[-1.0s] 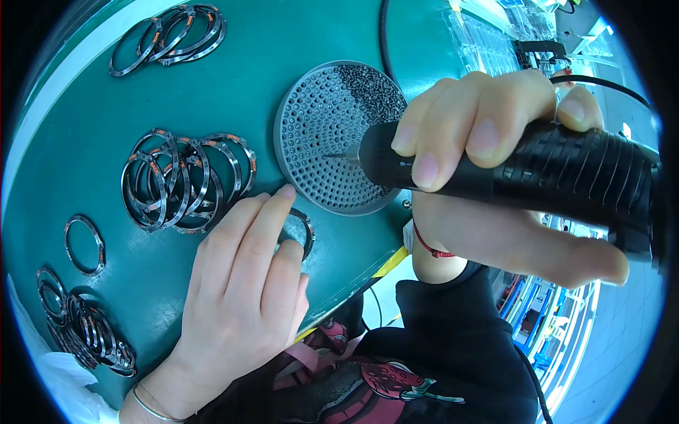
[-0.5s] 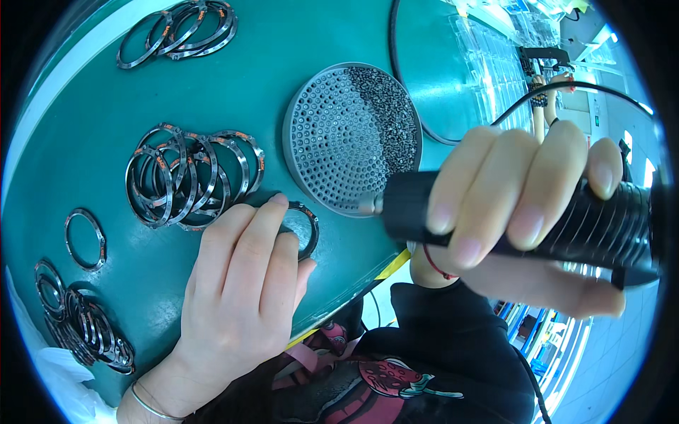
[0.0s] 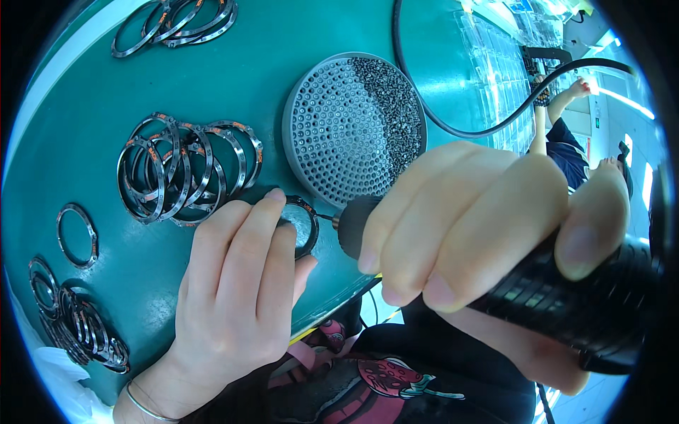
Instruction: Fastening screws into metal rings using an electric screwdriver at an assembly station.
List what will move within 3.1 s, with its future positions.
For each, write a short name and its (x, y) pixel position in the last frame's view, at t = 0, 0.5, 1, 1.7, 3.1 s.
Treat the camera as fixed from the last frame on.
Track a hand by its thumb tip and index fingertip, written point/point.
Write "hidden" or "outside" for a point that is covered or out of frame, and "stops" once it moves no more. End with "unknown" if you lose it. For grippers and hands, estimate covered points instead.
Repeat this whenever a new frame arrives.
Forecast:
black electric screwdriver: (499, 270) (532, 179) (529, 182) (493, 303) (503, 248)
dark metal ring: (286, 227) (277, 227) (288, 241) (271, 241) (282, 231)
left hand: (300, 259)/(273, 230) (305, 280)/(258, 248) (297, 268)/(288, 242) (298, 267)/(257, 235) (297, 266)/(289, 237)
right hand: (532, 408)/(626, 242) (599, 306)/(618, 149) (580, 330)/(618, 143) outside/(644, 282) (554, 374)/(615, 209)

